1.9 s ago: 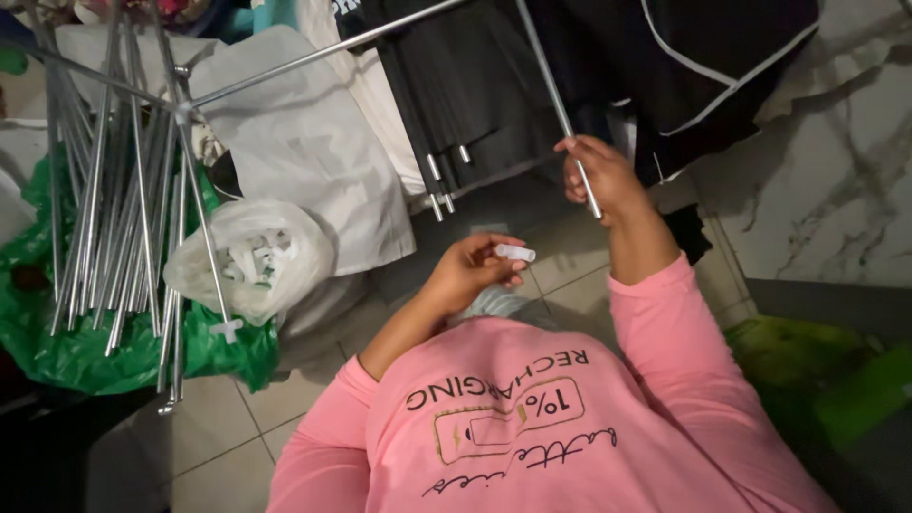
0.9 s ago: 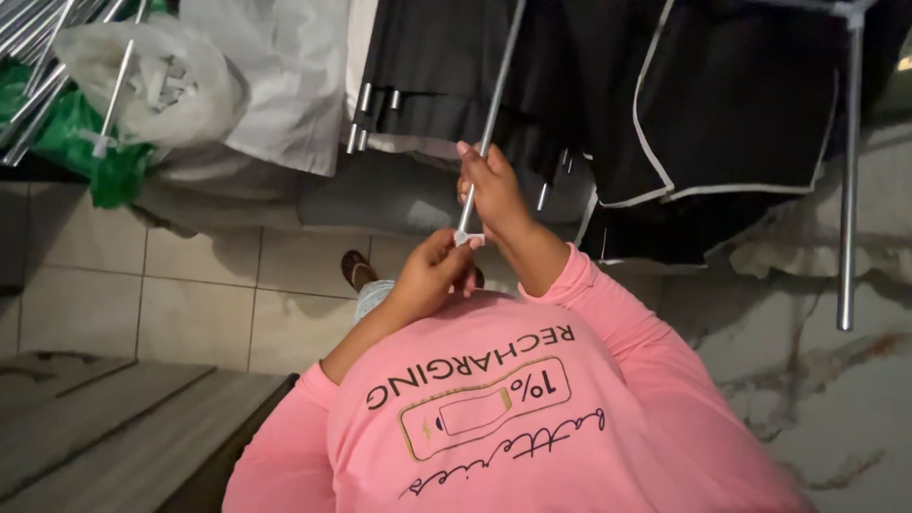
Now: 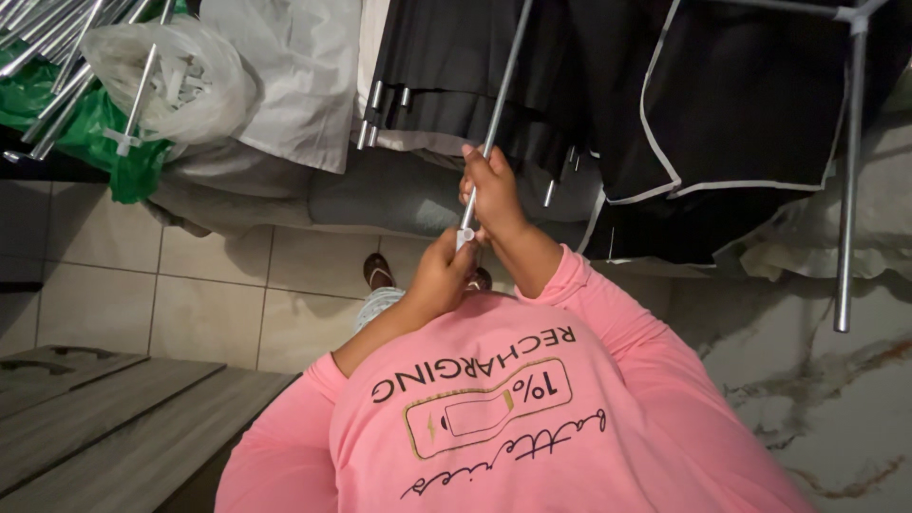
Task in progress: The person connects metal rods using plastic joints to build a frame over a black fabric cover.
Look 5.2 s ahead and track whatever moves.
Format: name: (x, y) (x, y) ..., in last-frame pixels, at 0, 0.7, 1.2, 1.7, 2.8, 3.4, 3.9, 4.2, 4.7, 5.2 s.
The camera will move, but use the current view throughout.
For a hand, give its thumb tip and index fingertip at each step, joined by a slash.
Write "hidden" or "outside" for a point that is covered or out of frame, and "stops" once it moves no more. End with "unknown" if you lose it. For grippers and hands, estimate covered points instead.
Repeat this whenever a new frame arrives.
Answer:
white plastic joint connector: (465, 237) (469, 237) (470, 243) (470, 248) (468, 250) (474, 255) (476, 248) (474, 244) (468, 251) (466, 246)
left hand: (473, 243)/(477, 246) (485, 239)/(487, 250) (485, 244)/(487, 252) (485, 250)/(486, 245) (486, 253)/(479, 255) (499, 267)/(478, 260) (486, 252)/(479, 259) (473, 243)/(485, 263) (458, 239)/(487, 250) (481, 258)/(468, 235)
right hand: (468, 149)/(474, 161) (476, 152)/(481, 167) (476, 156)/(481, 168) (472, 160)/(478, 170) (467, 172)/(473, 181) (483, 154)/(482, 163) (489, 150)/(485, 166) stops

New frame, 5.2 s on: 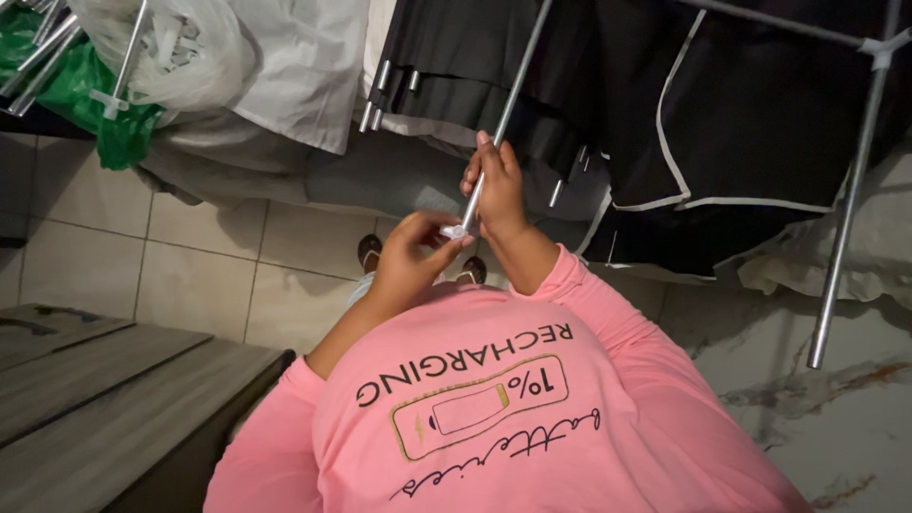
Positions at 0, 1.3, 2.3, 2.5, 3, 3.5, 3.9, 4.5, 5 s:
white plastic joint connector: (453, 232) (451, 244) (457, 253) (459, 255) (464, 250) (458, 246) (462, 241) stops
left hand: (468, 245)/(456, 221) (443, 235)/(458, 224) (457, 235)/(461, 246) (462, 236)/(461, 245) (464, 228)/(464, 245) (454, 224)/(469, 245) (455, 230)/(471, 259) (479, 242)/(480, 252) (462, 228)/(470, 260)

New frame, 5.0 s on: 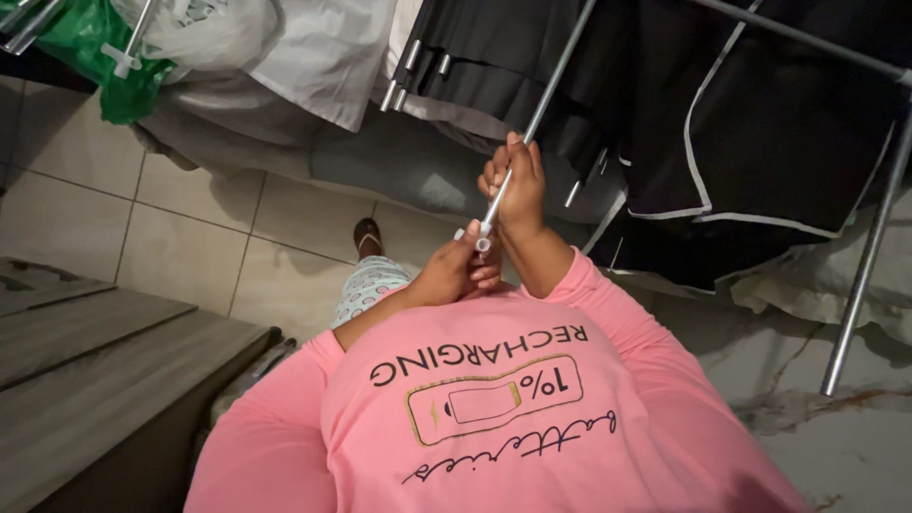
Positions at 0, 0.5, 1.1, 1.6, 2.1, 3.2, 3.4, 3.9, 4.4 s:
left hand: (474, 223)/(478, 257) (482, 230)/(490, 247) (485, 225)/(479, 262) (492, 227)/(474, 261) (492, 229)/(490, 256) (477, 220)/(473, 263) (477, 217)/(472, 259) (477, 217)/(476, 260) (489, 218)/(493, 255)

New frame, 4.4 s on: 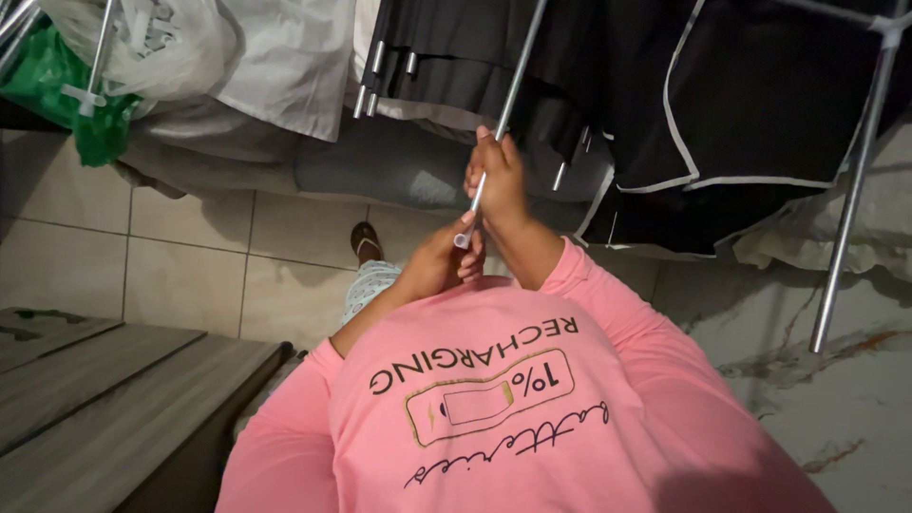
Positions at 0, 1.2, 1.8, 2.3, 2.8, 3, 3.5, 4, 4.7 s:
white plastic joint connector: (463, 238) (465, 244) (470, 252) (460, 255) (457, 254) (429, 225) (406, 198) (412, 183) (488, 208)
left hand: (464, 214)/(473, 250) (459, 215)/(482, 245) (468, 232)/(478, 248) (461, 231)/(474, 256) (458, 247)/(462, 244) (431, 214)/(439, 221) (404, 196)/(417, 179) (424, 189)/(421, 168) (477, 215)/(490, 194)
right hand: (484, 131)/(482, 154) (481, 133)/(481, 156) (484, 137)/(481, 160) (481, 136)/(479, 159) (511, 116)/(513, 137) (507, 117)/(508, 136) (510, 147)/(505, 162) (559, 151)/(553, 162) (487, 242)/(507, 204)

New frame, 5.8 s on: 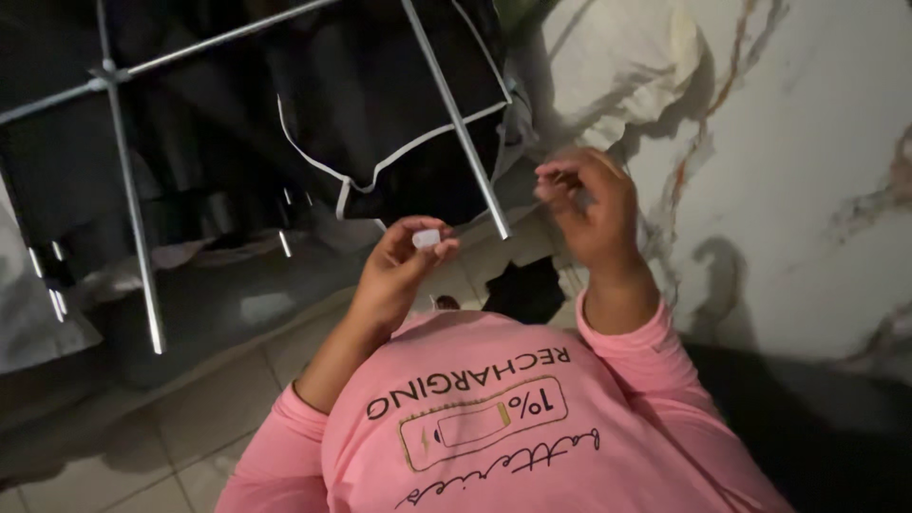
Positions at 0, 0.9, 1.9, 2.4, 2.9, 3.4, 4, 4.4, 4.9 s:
white plastic joint connector: (426, 239) (572, 237) (558, 252) (552, 251) (559, 237) (559, 241) (550, 238) (557, 245) (575, 244)
left hand: (439, 247)/(438, 225) (589, 247)/(573, 221) (577, 254)/(559, 237) (570, 253)/(553, 242) (580, 239)/(561, 227) (587, 243)/(601, 258) (572, 242)/(580, 263) (580, 246)/(580, 276) (607, 242)/(571, 241)
right hand: (542, 185)/(548, 169) (542, 145)/(546, 164) (535, 162)/(540, 179) (531, 166)/(535, 183) (541, 159)/(547, 176) (542, 153)/(534, 150) (522, 144)/(531, 160) (529, 149)/(537, 166) (538, 150)/(547, 170)

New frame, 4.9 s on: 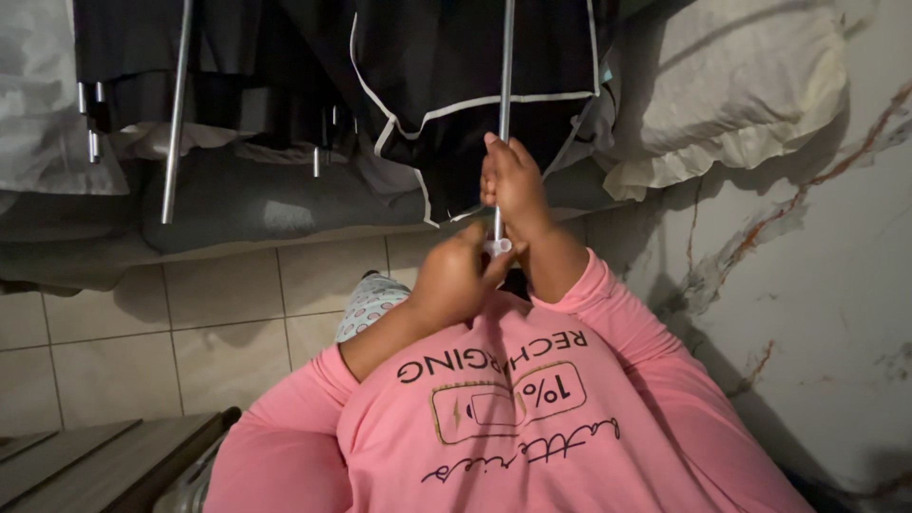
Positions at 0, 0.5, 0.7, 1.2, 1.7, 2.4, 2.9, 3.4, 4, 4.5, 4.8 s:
white plastic joint connector: (497, 247) (495, 248) (495, 243) (499, 257) (486, 250) (467, 240) (467, 240) hidden hidden hidden hidden
left hand: (518, 253)/(488, 242) (515, 249)/(508, 234) (517, 252)/(507, 239) (536, 266)/(504, 221) (524, 257)/(512, 237) (453, 264)/(419, 214) (192, 244)/(158, 235) (2, 271)/outside outside outside outside
right hand: (490, 137)/(495, 161) (499, 137)/(502, 161) (500, 140)/(502, 162) (495, 141)/(496, 164) (498, 147)/(504, 169) (483, 152)/(482, 168) (456, 95)/(472, 71) (184, 142)/(193, 106) outside outside outside

